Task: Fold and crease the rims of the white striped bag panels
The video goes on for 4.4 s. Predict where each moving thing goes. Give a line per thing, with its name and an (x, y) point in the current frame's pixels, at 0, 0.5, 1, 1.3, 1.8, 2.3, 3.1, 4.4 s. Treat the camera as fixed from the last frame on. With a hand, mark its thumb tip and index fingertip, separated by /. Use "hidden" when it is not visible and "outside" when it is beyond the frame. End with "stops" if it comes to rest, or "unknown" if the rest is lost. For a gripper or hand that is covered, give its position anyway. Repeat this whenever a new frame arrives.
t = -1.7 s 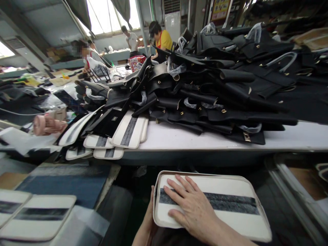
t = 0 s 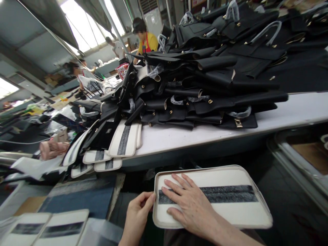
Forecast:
left hand: (157, 196)/(157, 199) (157, 194)/(152, 198) (159, 189)/(153, 194) (160, 190)/(153, 199) (160, 196)/(154, 202) (157, 213)/(155, 221) (164, 230)/(163, 243) unknown
right hand: (167, 211)/(161, 190) (168, 212)/(161, 190) (168, 204)/(163, 178) (170, 205)/(167, 174) (167, 209)/(169, 203) (163, 218)/(160, 201) (159, 228)/(159, 200) (167, 223)/(166, 208)

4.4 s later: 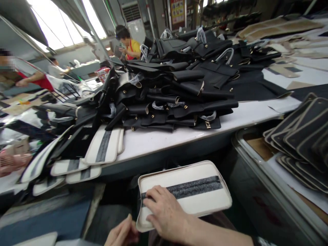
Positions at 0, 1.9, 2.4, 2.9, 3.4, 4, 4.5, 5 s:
white bag panel with dark stripe: (183, 191) (185, 182) (182, 183) (181, 184) (181, 183) (179, 183) (175, 186) (176, 184)

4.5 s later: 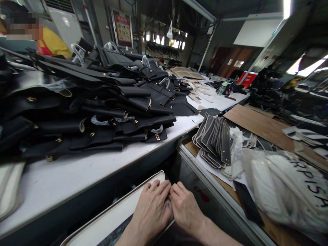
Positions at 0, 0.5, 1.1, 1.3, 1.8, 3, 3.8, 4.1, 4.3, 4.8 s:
white bag panel with dark stripe: (127, 220) (129, 216) (131, 216) (132, 215) (131, 218) (132, 216) (140, 201) (137, 203) (132, 215) (135, 218)
left hand: (167, 203)/(173, 188) (167, 200)/(173, 190) (172, 198)/(170, 184) (171, 197)/(169, 184) (170, 193)/(171, 184) (145, 195)/(148, 190) (140, 194)/(152, 178) (145, 195)/(153, 180) (148, 193)/(154, 179) (122, 199)/(128, 189)
right hand: (171, 197)/(166, 198) (170, 191)/(174, 185) (160, 172)/(162, 174) (160, 172)/(159, 172) (168, 170)/(167, 169) (139, 179)/(147, 180) unknown

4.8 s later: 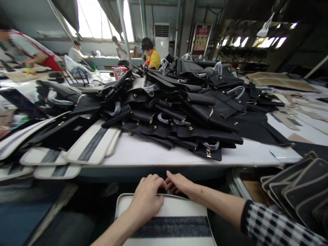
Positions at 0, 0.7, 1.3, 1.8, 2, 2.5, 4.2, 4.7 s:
white bag panel with dark stripe: (165, 226) (161, 226) (156, 227) (152, 228) (150, 230) (142, 228) (158, 224) (159, 228)
left hand: (161, 197)/(167, 191) (156, 199)/(159, 196) (146, 201)/(146, 196) (138, 203)/(138, 198) (138, 204)/(138, 199) (128, 203)/(130, 199) (135, 200)/(133, 205) (133, 200)/(135, 202)
right hand: (167, 171)/(164, 186) (163, 191)/(161, 196) (157, 198)/(151, 196) (148, 194)/(144, 194) (141, 198)/(140, 207) (129, 199)/(128, 209) (138, 196)/(135, 193) (180, 199)/(173, 195)

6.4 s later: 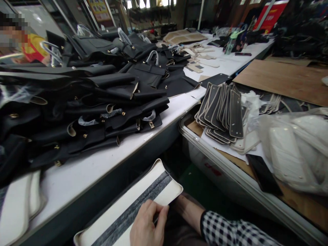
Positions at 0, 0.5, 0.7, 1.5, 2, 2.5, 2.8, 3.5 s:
white bag panel with dark stripe: (132, 210) (134, 209) (134, 212) (130, 221) (130, 218) (131, 217) (132, 216) (130, 218)
left hand: (166, 207)/(164, 216) (168, 202)/(163, 213) (168, 201)/(163, 212) (160, 222)/(164, 215) (147, 239)/(150, 230) (146, 241)/(150, 230) outside/(149, 233) outside/(147, 235)

